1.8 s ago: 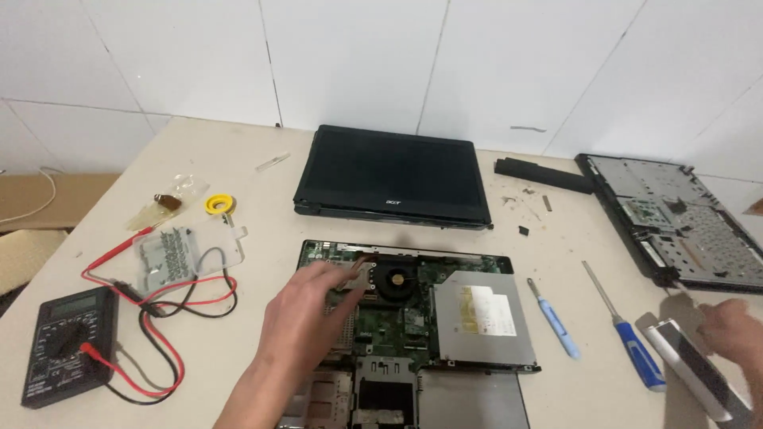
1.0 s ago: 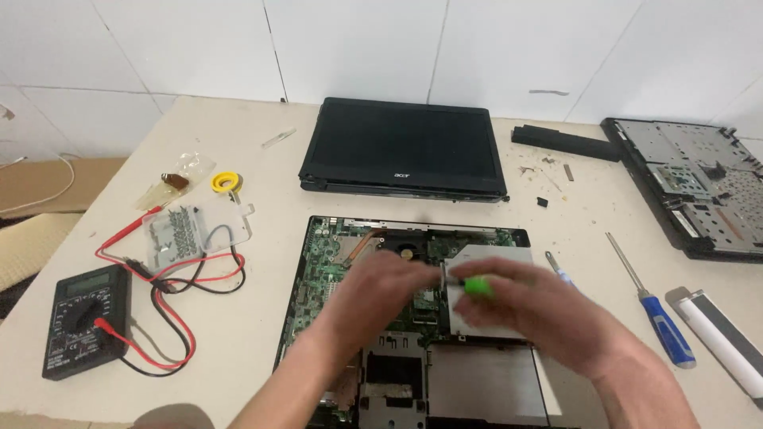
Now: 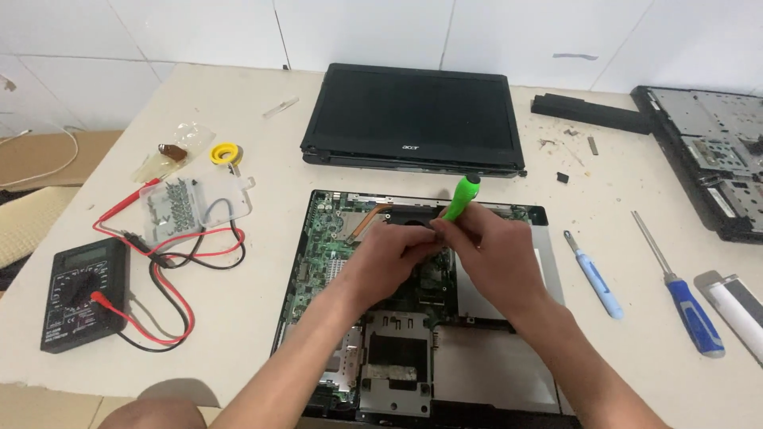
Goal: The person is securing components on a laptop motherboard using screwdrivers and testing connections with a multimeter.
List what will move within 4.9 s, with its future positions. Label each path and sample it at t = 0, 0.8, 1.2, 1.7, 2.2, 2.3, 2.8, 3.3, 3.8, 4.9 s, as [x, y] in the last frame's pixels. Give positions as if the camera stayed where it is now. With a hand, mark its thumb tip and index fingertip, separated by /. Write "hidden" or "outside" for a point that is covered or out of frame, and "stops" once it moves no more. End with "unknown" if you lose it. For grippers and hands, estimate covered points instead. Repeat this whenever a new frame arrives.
green-handled screwdriver: [453, 212] [452, 208] [449, 212] [451, 221] [446, 227] [452, 221] [436, 218] [460, 210] [545, 264] [569, 334]
left hand: [433, 247]/[447, 235] [434, 244]/[448, 232] [431, 244]/[447, 233] [433, 249]/[442, 241] [437, 254]/[440, 243] [437, 253]/[437, 244] [443, 250]/[433, 243] [423, 225]/[413, 222] [361, 214]/[420, 244] [435, 285]/[452, 324]
right hand: [442, 222]/[443, 216] [442, 221]/[444, 214] [441, 223]/[441, 215] [434, 196]/[464, 201] [442, 221]/[447, 219] [438, 222]/[462, 211] [431, 221]/[437, 207] [465, 186]/[483, 191] [616, 275]/[607, 254] [534, 327]/[526, 307]

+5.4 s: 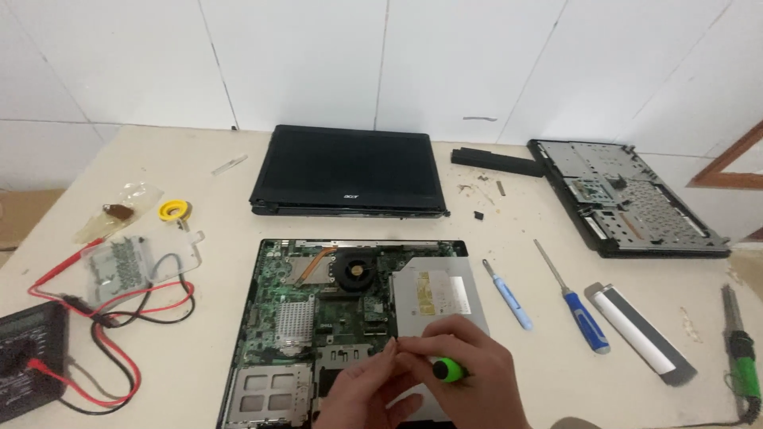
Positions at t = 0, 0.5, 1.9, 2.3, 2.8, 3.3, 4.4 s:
green-handled screwdriver: [439, 367] [478, 317] [577, 317] [531, 351] [540, 368] [547, 374] [547, 374]
light blue toothbrush: [507, 294] [507, 294] [507, 294] [507, 294] [507, 294] [512, 280] [415, 284]
small green circuit board: [373, 309] [373, 309] [373, 303] [371, 305] [369, 307] [358, 298] [365, 298]
left hand: [387, 348]/[412, 356] [391, 329]/[406, 314] [351, 318]/[372, 304] [368, 301]/[355, 312] [362, 300]/[358, 324] [353, 306]/[351, 303] [359, 307]/[352, 298]
right hand: [403, 367]/[400, 350] [465, 318]/[460, 319] [570, 327]/[574, 336] [525, 366]/[529, 356] [514, 332]/[529, 328] [521, 298]/[533, 297] [424, 291]/[426, 282]

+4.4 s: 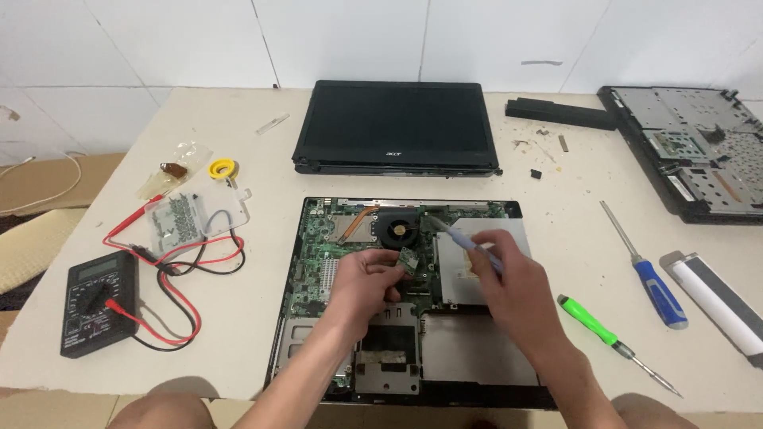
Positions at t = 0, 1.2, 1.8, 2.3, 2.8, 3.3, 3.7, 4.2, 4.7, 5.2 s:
light blue toothbrush: [466, 243] [438, 274] [447, 273] [443, 269] [440, 278] [438, 280] [445, 278] [446, 263] [440, 269] [442, 273]
right hand: [472, 254]/[473, 245] [444, 288]/[439, 263] [451, 288]/[443, 269] [454, 288]/[446, 260] [454, 300]/[437, 272] [449, 303]/[431, 275] [457, 302]/[440, 271] [457, 291]/[448, 245] [461, 292]/[445, 269] [458, 293]/[445, 270]

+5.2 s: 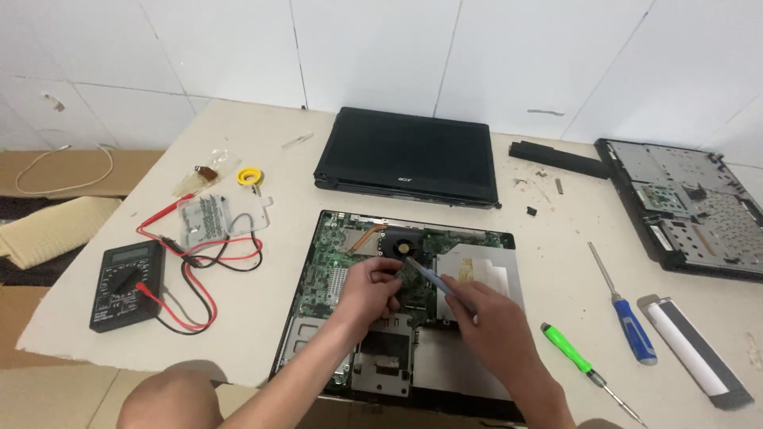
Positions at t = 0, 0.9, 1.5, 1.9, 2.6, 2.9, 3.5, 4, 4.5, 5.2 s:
light blue toothbrush: [439, 284] [438, 302] [450, 289] [427, 290] [421, 288] [435, 286] [442, 280] [426, 291] [434, 287] [430, 300]
right hand: [451, 303]/[441, 282] [453, 323]/[438, 302] [461, 302]/[455, 283] [435, 314]/[426, 294] [427, 311]/[427, 292] [440, 302]/[440, 287] [442, 297]/[443, 284] [433, 312]/[426, 294] [439, 305]/[438, 287] [436, 319]/[433, 300]

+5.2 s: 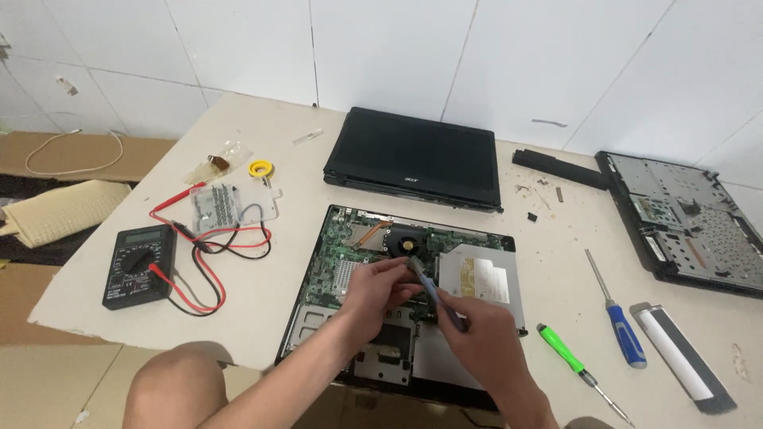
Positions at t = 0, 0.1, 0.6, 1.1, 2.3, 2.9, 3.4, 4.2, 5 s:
light blue toothbrush: [435, 294] [435, 292] [436, 295] [444, 288] [450, 288] [448, 284] [450, 283] [470, 296] [456, 292]
right hand: [441, 312]/[438, 295] [441, 309]/[438, 292] [441, 319]/[439, 300] [449, 302]/[449, 287] [458, 305]/[454, 288] [460, 301]/[446, 283] [463, 299]/[449, 282] [483, 314]/[476, 296] [460, 309]/[457, 289]

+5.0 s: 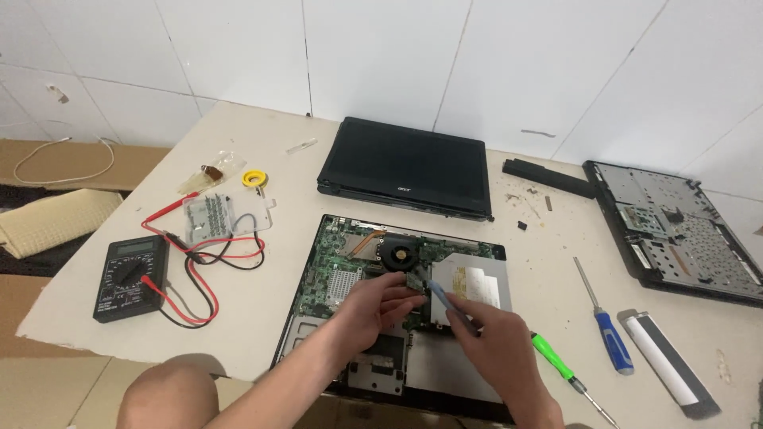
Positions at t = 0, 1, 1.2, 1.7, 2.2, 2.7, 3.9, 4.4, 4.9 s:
light blue toothbrush: [448, 304] [436, 307] [436, 310] [436, 300] [480, 285] [430, 287] [449, 283] [434, 286] [425, 281]
small green circuit board: [415, 282] [413, 283] [414, 284] [411, 280] [408, 259] [409, 260] [412, 288] stops
left hand: [396, 276]/[410, 284] [398, 275]/[410, 285] [401, 282]/[410, 279] [394, 274]/[409, 284] [406, 271]/[409, 265] [412, 270]/[417, 262] [400, 289]/[411, 285] [399, 282]/[405, 272] [400, 281]/[405, 272]
right hand: [452, 321]/[449, 301] [442, 331]/[436, 308] [447, 332]/[438, 313] [447, 320]/[440, 301] [487, 304]/[487, 287] [432, 310]/[431, 285] [437, 298]/[437, 295] [428, 295]/[431, 309] [424, 295]/[425, 307]

